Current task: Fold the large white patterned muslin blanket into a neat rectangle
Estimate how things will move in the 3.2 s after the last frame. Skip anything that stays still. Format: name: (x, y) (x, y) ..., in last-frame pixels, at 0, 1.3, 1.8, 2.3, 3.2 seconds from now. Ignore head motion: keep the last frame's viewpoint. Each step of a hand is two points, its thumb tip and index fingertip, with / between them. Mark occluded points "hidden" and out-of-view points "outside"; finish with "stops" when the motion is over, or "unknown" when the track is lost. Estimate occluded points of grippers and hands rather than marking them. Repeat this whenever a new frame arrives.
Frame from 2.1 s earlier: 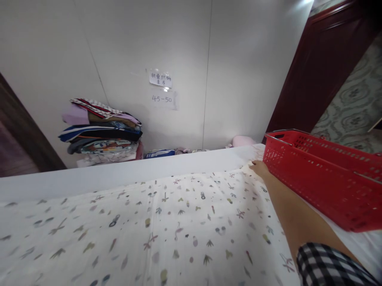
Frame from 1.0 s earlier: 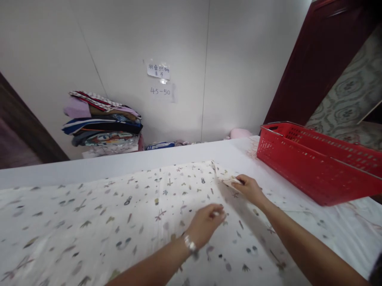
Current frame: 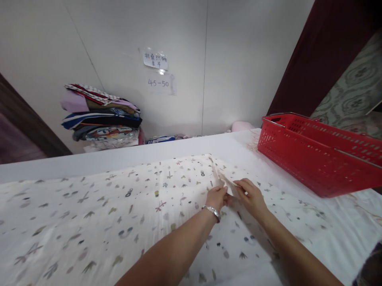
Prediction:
large white patterned muslin blanket: (149, 222) (160, 213) (154, 205) (152, 207) (150, 210)
left hand: (230, 186)/(228, 190) (222, 208)/(224, 200) stops
right hand: (237, 188)/(232, 186) (254, 142)/(254, 143) unknown

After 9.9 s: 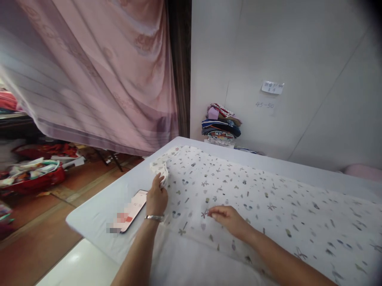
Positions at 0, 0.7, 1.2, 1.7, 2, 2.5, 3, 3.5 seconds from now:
large white patterned muslin blanket: (254, 207) (246, 202) (244, 196) (243, 196) (243, 196) (243, 197) (243, 197) (261, 213)
left hand: (162, 189)/(161, 174) (182, 196)/(180, 180) (181, 163)/(178, 163) (180, 161)/(178, 160) (179, 157)/(178, 158) (184, 162)/(181, 161) (182, 163)/(181, 161) (198, 157)/(199, 157)
right hand: (212, 214)/(208, 214) (185, 194)/(184, 194) (182, 199)/(178, 198) (178, 201)/(178, 201) (178, 200)/(178, 201) (178, 201)/(177, 201) (181, 201)/(181, 202) (208, 206)/(203, 203)

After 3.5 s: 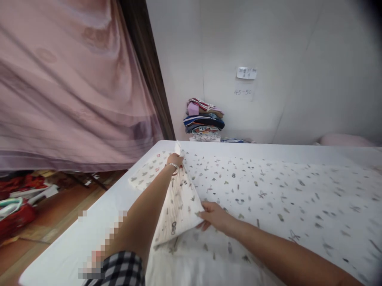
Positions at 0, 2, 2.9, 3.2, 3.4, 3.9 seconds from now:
large white patterned muslin blanket: (254, 207) (277, 204) (277, 208) (278, 208) (278, 213) (276, 214)
left hand: (182, 160)/(183, 160) (246, 185)/(249, 184) (236, 162)/(235, 166) (238, 159)/(237, 163) (239, 156)/(239, 163) (235, 157)/(234, 150)
right hand: (197, 216)/(192, 213) (242, 155)/(241, 150) (237, 161)/(234, 154) (237, 162)/(234, 153) stops

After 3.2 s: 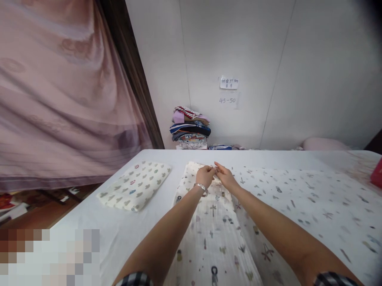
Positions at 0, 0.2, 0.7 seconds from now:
left hand: (216, 169)/(215, 173) (216, 166)/(217, 173) (213, 168)/(213, 160)

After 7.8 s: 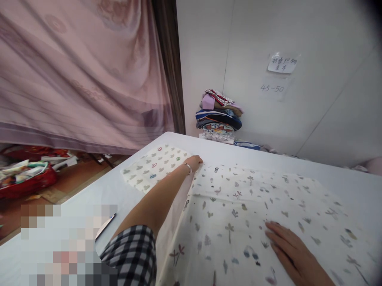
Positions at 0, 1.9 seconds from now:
large white patterned muslin blanket: (251, 222) (242, 221)
left hand: (198, 164)/(202, 165) (192, 176)/(187, 180)
right hand: (276, 253)/(265, 234) (310, 184)/(314, 187)

